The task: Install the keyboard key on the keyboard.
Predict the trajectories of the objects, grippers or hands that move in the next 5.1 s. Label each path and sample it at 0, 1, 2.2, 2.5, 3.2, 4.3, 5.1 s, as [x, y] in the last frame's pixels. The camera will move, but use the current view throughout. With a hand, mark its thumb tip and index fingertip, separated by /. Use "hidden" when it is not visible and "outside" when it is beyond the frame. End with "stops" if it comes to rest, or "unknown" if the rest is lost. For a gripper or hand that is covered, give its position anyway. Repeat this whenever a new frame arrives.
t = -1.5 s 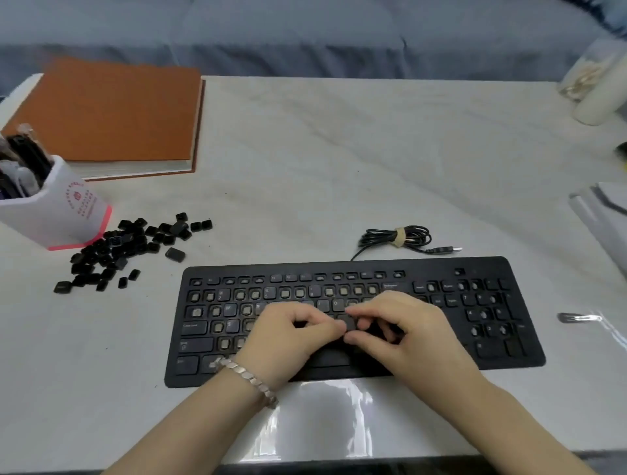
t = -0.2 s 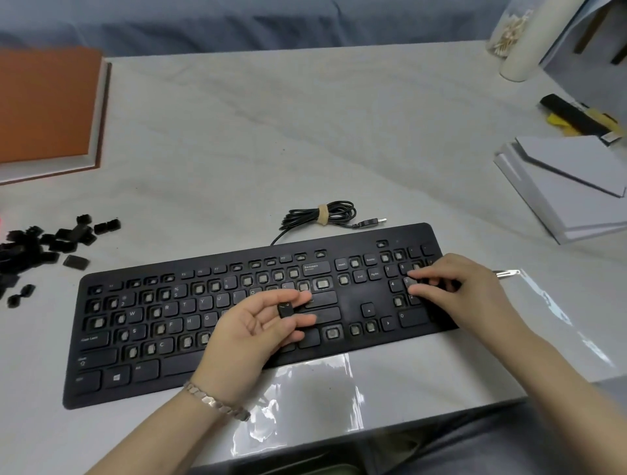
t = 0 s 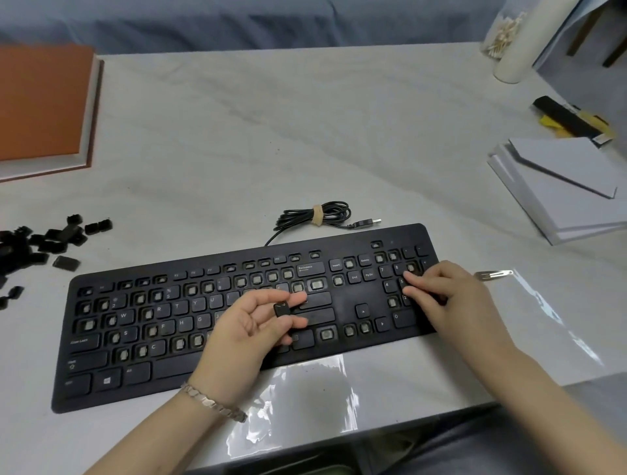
black square keycap: [281, 309] [218, 313] hidden hidden [326, 277] [291, 286] [346, 272]
left hand: [289, 317]/[295, 296] [218, 308]/[213, 306] [238, 337]/[247, 302] [242, 343]/[258, 307] [275, 342]/[280, 320] [194, 317]/[193, 290] [253, 313]/[248, 276]
right hand: [404, 289]/[398, 278] [259, 313]/[257, 288] [283, 330]/[279, 313] [281, 326]/[276, 311] [319, 284]/[307, 260] [279, 301]/[280, 282] [344, 279]/[338, 267]

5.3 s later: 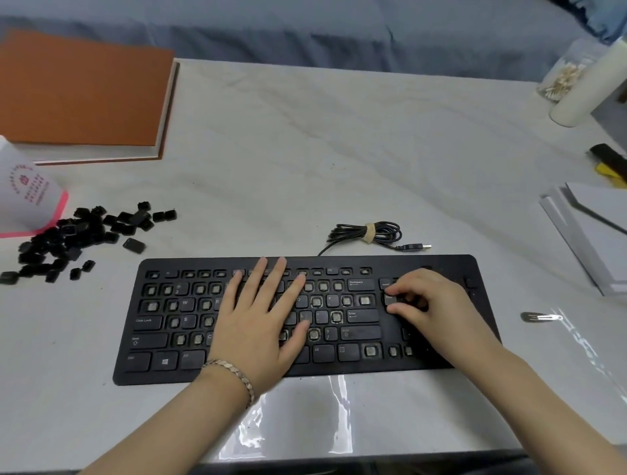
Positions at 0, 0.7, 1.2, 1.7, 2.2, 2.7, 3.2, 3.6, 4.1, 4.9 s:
wide black keycap: [134, 246] [134, 246] [134, 246] [134, 246] [134, 246] [116, 254] [232, 286] [375, 305] [369, 300] [363, 299]
small black keycap: [88, 265] [88, 265] [88, 265] [88, 265] [77, 267] [64, 269] [134, 281] [227, 309] [243, 318] [240, 318]
left hand: [304, 318]/[297, 283] [302, 318]/[297, 282] [304, 317]/[299, 281] [182, 269]/[194, 245] [92, 274]/[102, 265] [62, 270]/[69, 255] [131, 284]/[143, 266] [229, 319]/[235, 296] [246, 325]/[252, 312] [245, 323]/[247, 308]
right hand: [386, 306]/[380, 292] [384, 303]/[379, 290] [390, 314]/[386, 296] [261, 281]/[255, 275] [138, 248]/[144, 235] [102, 262]/[101, 246] [230, 301]/[214, 282] [367, 317]/[363, 301] [364, 310]/[359, 294] [371, 305]/[369, 293]

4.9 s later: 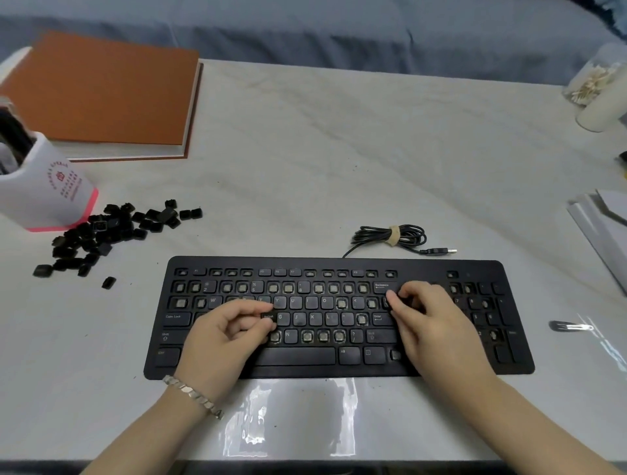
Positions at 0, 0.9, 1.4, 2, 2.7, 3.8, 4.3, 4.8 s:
small black keycap: [267, 317] [338, 308] [392, 272] stops
small black keycap: [109, 282] [109, 282] [109, 282] [109, 282] [109, 282] [109, 282] [109, 282] [85, 251]
small black keycap: [83, 270] [83, 270] [83, 270] [83, 270] [83, 270] [83, 270] [95, 277] [108, 284]
left hand: [272, 323]/[275, 308] [333, 315]/[340, 305] [369, 305]/[369, 272] [370, 299]/[376, 274] [371, 302]/[383, 281] [97, 281]/[104, 276] [92, 279]/[94, 263] [85, 277]/[83, 276]
right hand: [396, 309]/[394, 297] [341, 312]/[334, 302] [397, 272]/[394, 265] [394, 271]/[388, 269] [415, 264]/[400, 250] [208, 253]/[198, 250] [109, 283]/[114, 276] [87, 246]/[63, 248]

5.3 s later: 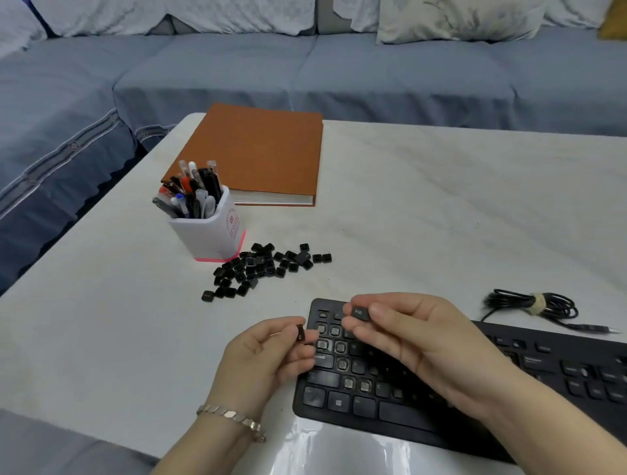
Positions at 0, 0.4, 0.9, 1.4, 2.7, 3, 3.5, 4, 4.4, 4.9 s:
small black keycap: [361, 313] [427, 359] [539, 354] [482, 335] [489, 334] [490, 335] [485, 338] [488, 339] [486, 340] [492, 341]
small black keycap: [300, 333] [332, 350] [399, 361] [398, 363] [400, 366] [399, 366] [399, 365] [393, 364] [408, 360] [396, 363]
left hand: [295, 326]/[306, 323] [325, 345]/[337, 342] [404, 371]/[412, 361] [408, 373]/[405, 363] [410, 374]/[407, 367] [410, 375]/[407, 368] [409, 374]/[407, 365] [396, 374]/[395, 358] [412, 373]/[417, 352] [397, 366]/[393, 344]
right hand: [371, 312]/[347, 303] [423, 367]/[419, 350] [535, 355]/[528, 348] [482, 333]/[476, 325] [494, 336]/[486, 328] [495, 338]/[487, 329] [485, 338]/[479, 331] [495, 353]/[483, 335] [502, 365]/[483, 340] [405, 374]/[395, 354]

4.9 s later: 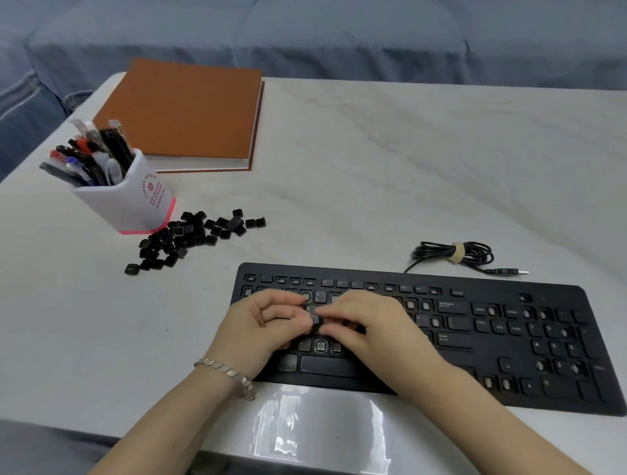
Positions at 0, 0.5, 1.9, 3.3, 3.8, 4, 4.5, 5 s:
small black keycap: [313, 317] [285, 283] [279, 280] stops
left hand: [311, 320]/[308, 300] [269, 276]/[266, 263] [291, 269]/[266, 256] [278, 279]/[283, 274] [284, 281]/[284, 265] [286, 277]/[288, 267] [281, 277]/[287, 266] [235, 227]/[234, 211]
right hand: [318, 326]/[309, 309] [290, 287]/[289, 280] [335, 265]/[336, 274] stops

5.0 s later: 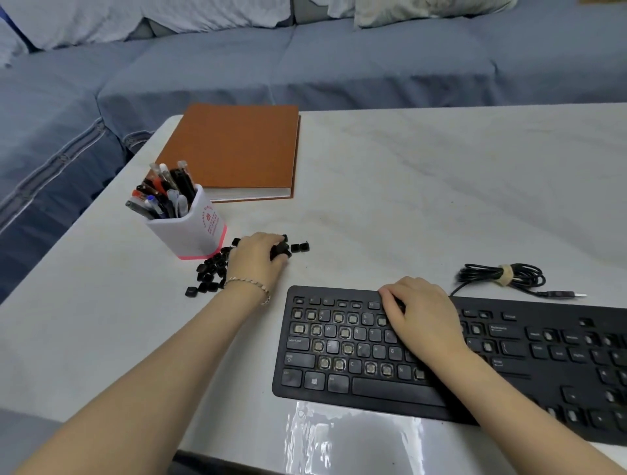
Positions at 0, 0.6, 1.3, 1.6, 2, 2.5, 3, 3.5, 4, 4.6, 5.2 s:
black square keycap: hidden [299, 267] [296, 303] [294, 319] [308, 328] [315, 332] stops
black square keycap: hidden hidden [277, 275] [277, 275] [277, 275] [277, 275] [277, 275] [277, 275] [277, 275] [304, 294] [311, 316]
left hand: [282, 252]/[280, 237] [297, 266]/[303, 254] [298, 312]/[302, 298] [295, 322]/[297, 315] [310, 334]/[312, 321] [320, 338]/[323, 326] [315, 335]/[322, 324] [315, 341]/[318, 334] [282, 271]/[283, 261] [297, 293]/[314, 282] [312, 317]/[321, 299]

